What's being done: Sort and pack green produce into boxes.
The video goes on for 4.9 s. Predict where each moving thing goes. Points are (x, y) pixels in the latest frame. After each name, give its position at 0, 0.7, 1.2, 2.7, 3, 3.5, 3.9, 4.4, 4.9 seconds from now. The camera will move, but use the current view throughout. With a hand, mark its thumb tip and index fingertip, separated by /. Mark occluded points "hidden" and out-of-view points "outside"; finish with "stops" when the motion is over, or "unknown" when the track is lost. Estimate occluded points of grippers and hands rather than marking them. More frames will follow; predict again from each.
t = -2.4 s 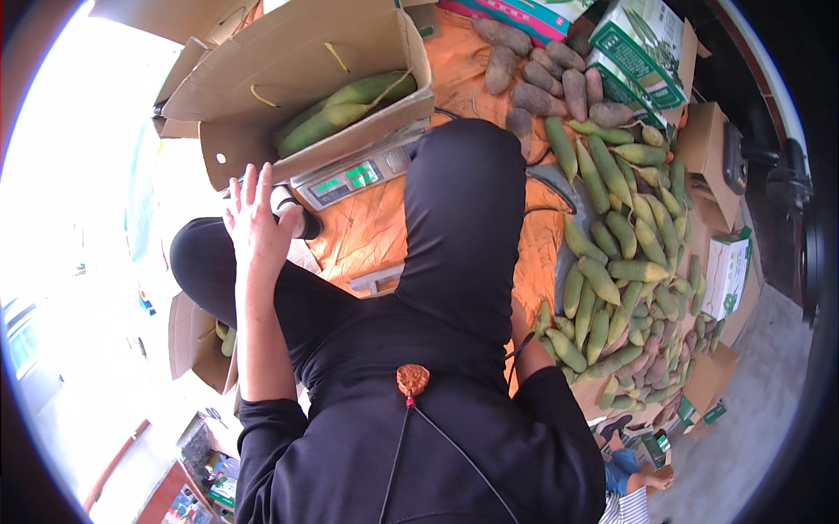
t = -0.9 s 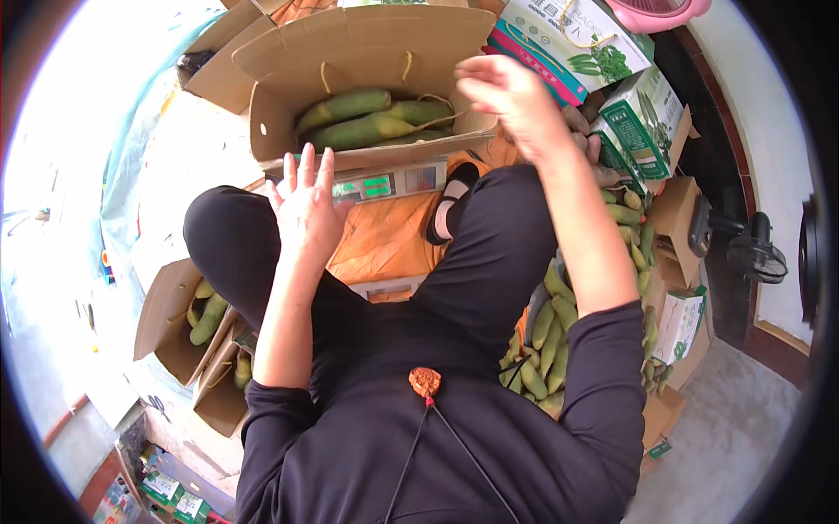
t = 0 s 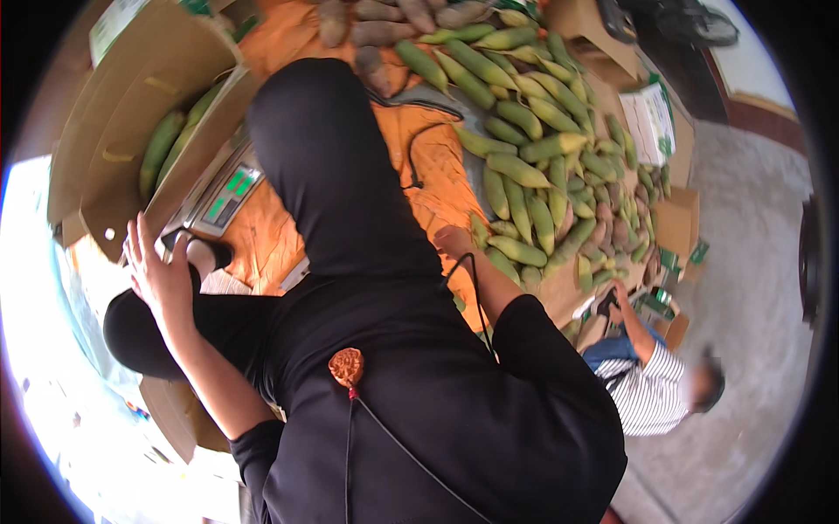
right hand: (433, 242)/(434, 238) (500, 256)/(501, 249) (495, 263)/(501, 253) (210, 24)/(224, 5) (363, 28)/(364, 19) (449, 203)/(445, 202) (443, 218)/(436, 220) (430, 225)/(426, 229) (429, 234)/(427, 239)

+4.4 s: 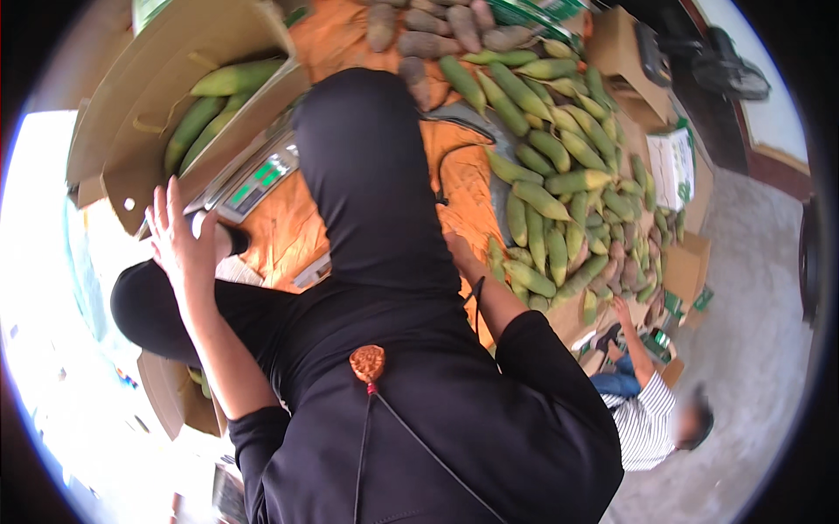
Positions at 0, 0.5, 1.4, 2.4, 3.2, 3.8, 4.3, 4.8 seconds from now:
green-and-white radish box with folded flap: (230, 433) (230, 433) (230, 433) (230, 433) (230, 433) (213, 440) (230, 436) (288, 438)
left hand: (205, 216)/(172, 179) (195, 225)/(161, 191) (199, 229)/(164, 191) (192, 235)/(150, 206) (130, 369)/(115, 374) (255, 379)/(253, 391) (297, 392)/(300, 397) (375, 437)/(377, 436)
right hand: (436, 239)/(433, 242) (435, 248)/(433, 252) (459, 236)/(466, 225) (451, 198)/(444, 196) (423, 109)/(413, 104) unknown

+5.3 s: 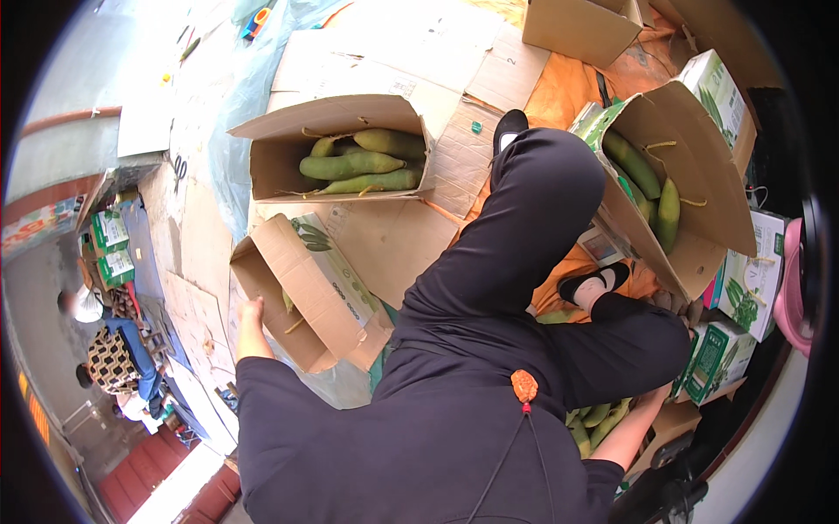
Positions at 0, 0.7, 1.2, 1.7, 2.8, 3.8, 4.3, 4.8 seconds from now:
open cardboard box with yellow handles: (669, 190) (669, 190) (669, 190) (669, 190) (669, 190) (666, 191) (664, 157) (522, 63)
green-and-white radish box with folded flap: (308, 291) (310, 325) stops
green-and-white radish box with raised lid: (341, 151) (341, 151) (338, 149) (335, 190) (315, 271) (344, 276) stops
left hand: (261, 294)/(250, 299) (273, 349)/(269, 355) (344, 206)/(353, 182) (317, 233)/(333, 224) (262, 244)/(261, 246) (621, 127)/(605, 118) (589, 80)/(583, 86) (374, 22)/(379, 33)

